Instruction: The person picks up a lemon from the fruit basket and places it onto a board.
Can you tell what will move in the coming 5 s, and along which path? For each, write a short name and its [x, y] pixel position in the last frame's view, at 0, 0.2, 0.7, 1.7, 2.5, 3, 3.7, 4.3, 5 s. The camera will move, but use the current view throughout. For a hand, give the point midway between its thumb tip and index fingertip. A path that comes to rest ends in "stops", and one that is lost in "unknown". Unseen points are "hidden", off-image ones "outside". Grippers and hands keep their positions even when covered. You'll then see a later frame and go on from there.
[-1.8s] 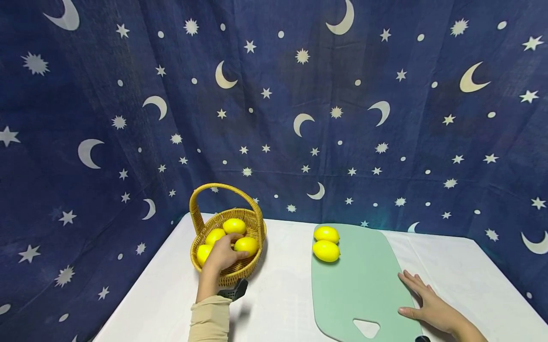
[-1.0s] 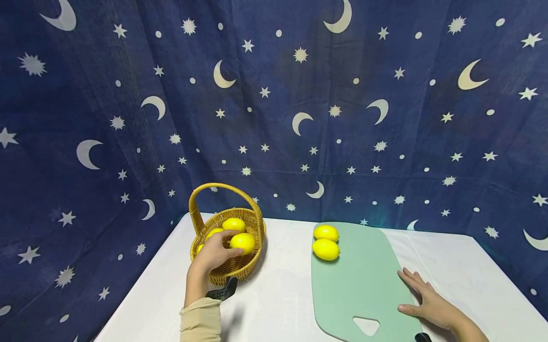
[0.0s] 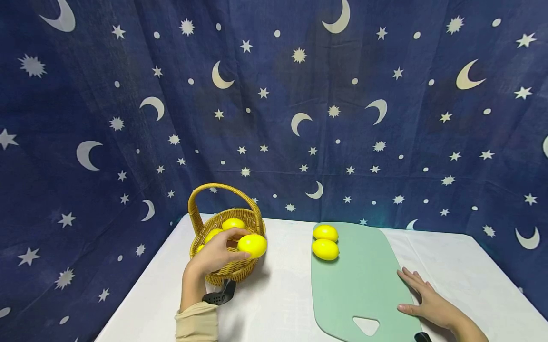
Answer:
yellow lemon: [252, 245] [259, 246] [273, 249] [311, 262] [319, 267] stops
left hand: [252, 246] [259, 246] [272, 249] [311, 263] [319, 267] stops

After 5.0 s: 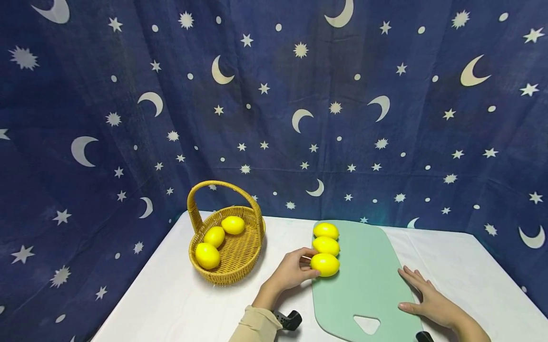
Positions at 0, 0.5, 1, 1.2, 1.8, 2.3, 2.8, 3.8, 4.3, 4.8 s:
yellow lemon: [208, 256] [208, 256] [208, 256] [208, 256] [208, 256] [208, 256] [215, 258] [230, 258] [236, 258] [241, 255]
left hand: [322, 266] [316, 261] [304, 255] [292, 254] [248, 243] [226, 238] [223, 245] [234, 251] [238, 259] [239, 252]

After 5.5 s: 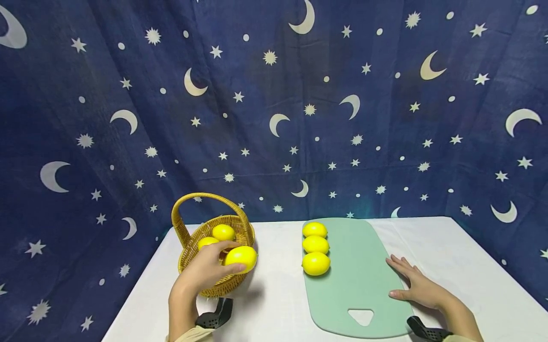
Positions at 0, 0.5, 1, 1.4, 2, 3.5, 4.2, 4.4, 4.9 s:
yellow lemon: [241, 259] [285, 246] [325, 233] [337, 231] [345, 233] stops
left hand: [246, 258] [291, 245] [329, 233] [342, 231] [350, 234] [346, 236] [344, 234] [342, 233] [319, 235]

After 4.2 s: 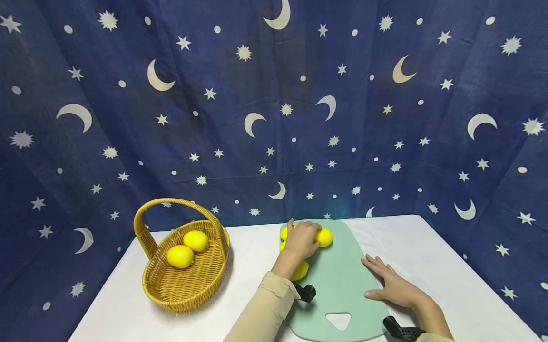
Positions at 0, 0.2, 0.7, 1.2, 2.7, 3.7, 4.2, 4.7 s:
yellow lemon: [180, 256] [180, 256] [180, 256] [180, 256] [185, 255] [191, 257] [195, 258] [196, 257]
left hand: [322, 236] [320, 235] [298, 239] [263, 248] [187, 256] [191, 258] stops

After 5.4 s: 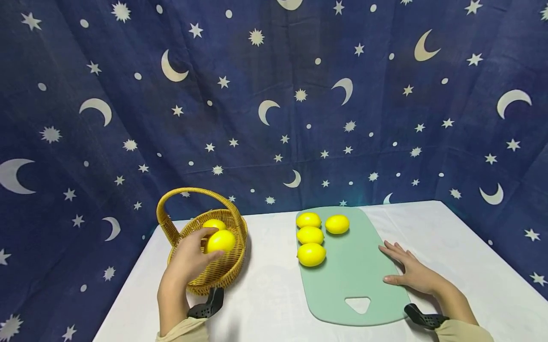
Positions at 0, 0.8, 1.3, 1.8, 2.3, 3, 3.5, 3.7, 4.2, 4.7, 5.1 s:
yellow lemon: [221, 243] [308, 238] [338, 234] [340, 239] [339, 243] stops
left hand: [221, 243] [309, 239] [340, 235] [342, 239] [340, 243] [339, 243] [338, 242] [338, 241] [338, 242] [338, 241] [316, 235]

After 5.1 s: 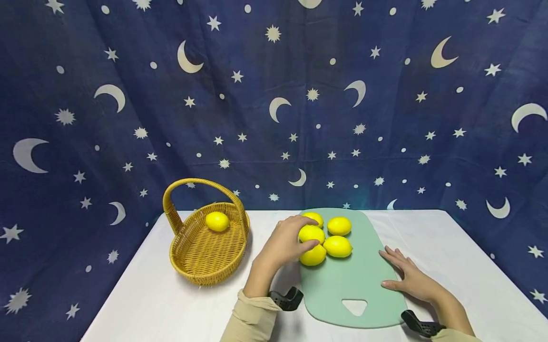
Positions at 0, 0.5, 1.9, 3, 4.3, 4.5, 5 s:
yellow lemon: [218, 221] [218, 221] [220, 225] [221, 233] [276, 263] [309, 261] [343, 264]
left hand: [319, 235] [259, 241] [220, 224] [224, 235] [283, 267] [316, 264] [349, 265]

